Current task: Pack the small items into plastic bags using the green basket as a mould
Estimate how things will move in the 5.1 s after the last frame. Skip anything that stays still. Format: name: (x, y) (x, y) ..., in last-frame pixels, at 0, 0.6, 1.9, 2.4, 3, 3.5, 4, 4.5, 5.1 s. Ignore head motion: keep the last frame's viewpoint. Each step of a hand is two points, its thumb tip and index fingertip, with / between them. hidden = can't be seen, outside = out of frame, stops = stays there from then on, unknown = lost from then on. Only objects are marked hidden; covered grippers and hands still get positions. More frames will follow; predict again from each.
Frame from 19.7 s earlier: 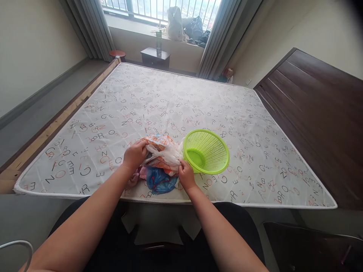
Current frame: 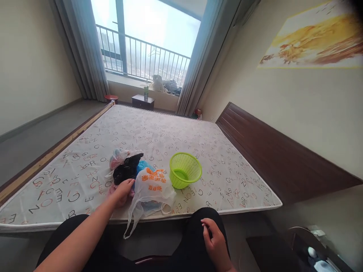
white plastic bag with orange print: (153, 191) (153, 191) (153, 191) (153, 191) (153, 191) (152, 191) (154, 193) (151, 190) (181, 148)
left hand: (138, 180)/(137, 183) (106, 197)/(110, 195) (85, 207)/(81, 213) unknown
right hand: (205, 226)/(200, 222) (202, 218)/(198, 215) (200, 213)/(196, 211) (199, 212)/(196, 213) (163, 222)/(157, 212) (158, 217)/(155, 201) (167, 209)/(166, 205) (165, 198)/(160, 192) (198, 173)/(197, 177)

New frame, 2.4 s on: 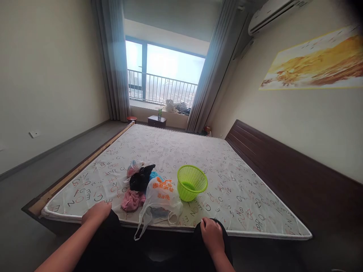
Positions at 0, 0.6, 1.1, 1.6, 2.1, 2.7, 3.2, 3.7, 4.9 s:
white plastic bag with orange print: (162, 199) (162, 199) (161, 199) (163, 201) (160, 196) (187, 158) (196, 182) (197, 184) (196, 181)
right hand: (204, 220)/(201, 222) (170, 226)/(165, 216) (165, 222)/(163, 207) (174, 217)/(173, 213) (172, 202)/(168, 196) (200, 179)/(199, 182) (209, 179)/(208, 178) (213, 183)/(213, 179) (207, 177)/(207, 173)

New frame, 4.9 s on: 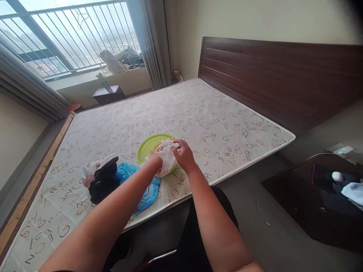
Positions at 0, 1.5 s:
right hand: (173, 149)/(172, 143) (177, 145)/(178, 152)

